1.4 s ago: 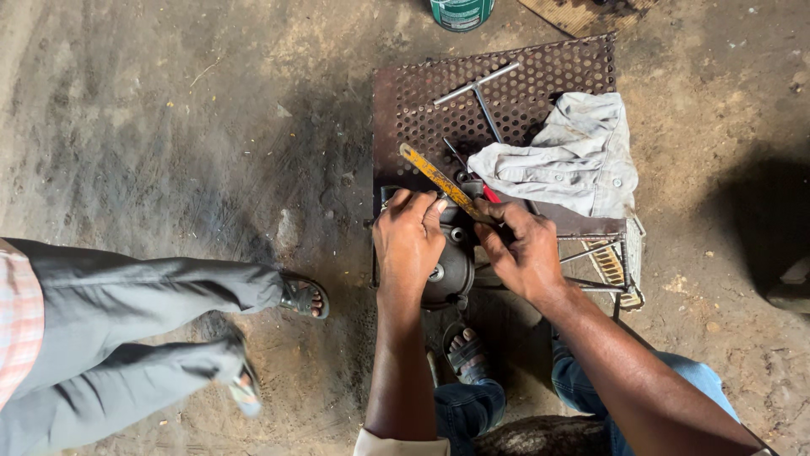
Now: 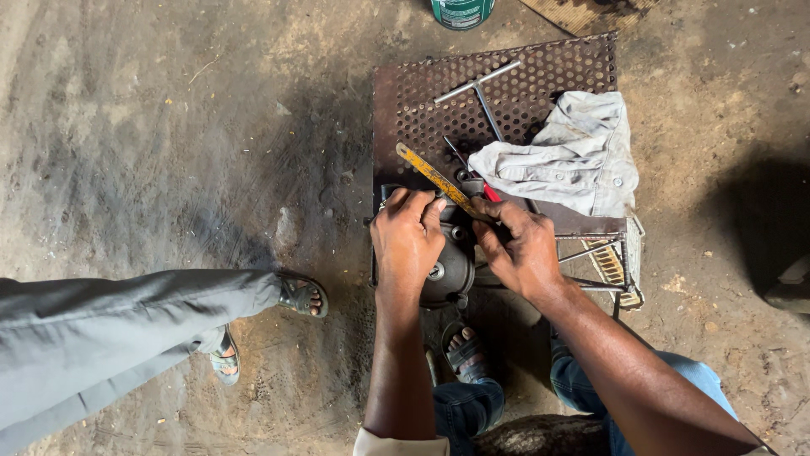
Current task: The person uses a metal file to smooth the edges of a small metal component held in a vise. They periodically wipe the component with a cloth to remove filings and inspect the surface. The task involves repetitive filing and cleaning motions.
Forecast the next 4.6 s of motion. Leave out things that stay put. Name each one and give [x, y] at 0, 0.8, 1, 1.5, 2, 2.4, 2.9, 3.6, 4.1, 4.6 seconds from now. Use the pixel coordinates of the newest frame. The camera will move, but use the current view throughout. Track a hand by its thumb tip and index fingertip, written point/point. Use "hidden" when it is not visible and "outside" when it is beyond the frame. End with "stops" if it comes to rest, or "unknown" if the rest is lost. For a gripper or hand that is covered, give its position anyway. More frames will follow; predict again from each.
yellow hacksaw blade: [445, 185] [438, 186] [437, 186] [431, 190] [426, 188] [439, 194] [445, 194] [436, 200] [530, 151] [487, 181]
right hand: [482, 226]/[480, 204] [480, 226]/[474, 201] [480, 228]/[474, 200] [477, 232]/[472, 206] [471, 227]/[470, 202] [484, 233]/[482, 211] [482, 233]/[477, 209] [493, 233]/[487, 213] [546, 172]/[551, 154] [504, 206]/[504, 187]

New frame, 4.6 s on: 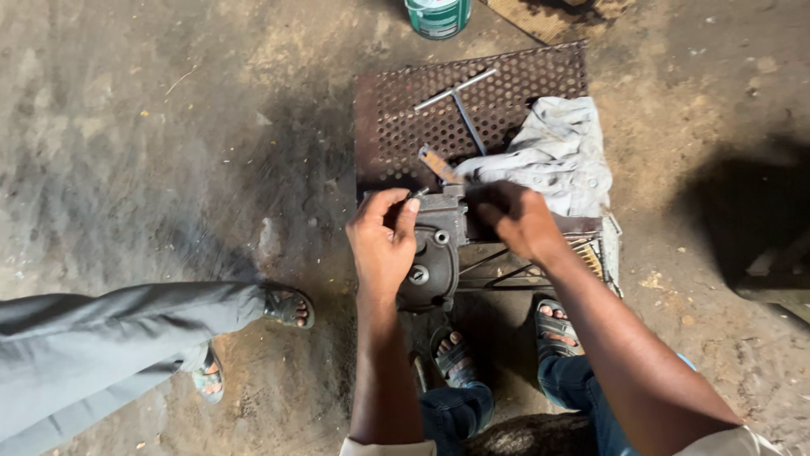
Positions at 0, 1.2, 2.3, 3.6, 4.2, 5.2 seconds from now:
yellow hacksaw blade: [456, 177] [415, 165] stops
white cloth rag: [554, 160] [540, 139] [444, 204] [484, 235] [496, 244] [496, 239]
small metal bolt: [419, 194] [408, 197] hidden [444, 214] [467, 218] [465, 217]
left hand: [412, 199]/[404, 192] [405, 204]/[395, 191] [443, 221]/[442, 218] [431, 204]/[445, 225] [463, 219]/[455, 208] [459, 217]/[451, 218]
right hand: [483, 206]/[481, 188] [565, 162]/[566, 158] [470, 233]/[471, 214] [502, 191]/[491, 202] [482, 217]/[480, 207] [475, 225]/[476, 213]

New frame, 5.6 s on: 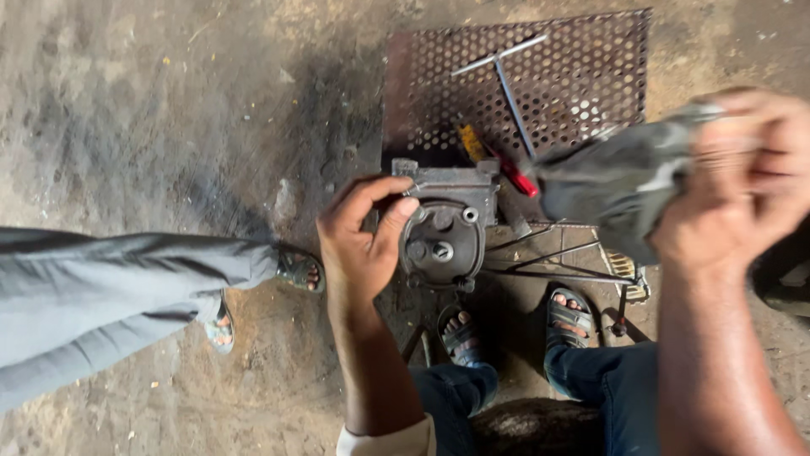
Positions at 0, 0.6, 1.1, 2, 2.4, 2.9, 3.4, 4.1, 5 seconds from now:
white cloth rag: [620, 184] [533, 146] stops
small metal bolt: [415, 193] [432, 197] [466, 199] [466, 207] stops
small metal bolt: hidden hidden [454, 198] [416, 207] stops
left hand: [411, 197]/[404, 179] [425, 197]/[427, 178] [451, 207]/[450, 176] [415, 215]/[407, 195] [414, 210]/[409, 195] [415, 211]/[410, 193] [416, 211]/[411, 195] [422, 206]/[406, 205] [422, 210]/[405, 206]
right hand: [706, 117]/[686, 135] [543, 150]/[546, 138] [478, 206]/[476, 179] [478, 213]/[471, 200] [471, 216]/[467, 197] [462, 212]/[478, 197] [466, 216]/[470, 198] [469, 219]/[471, 199] [455, 216]/[473, 204]

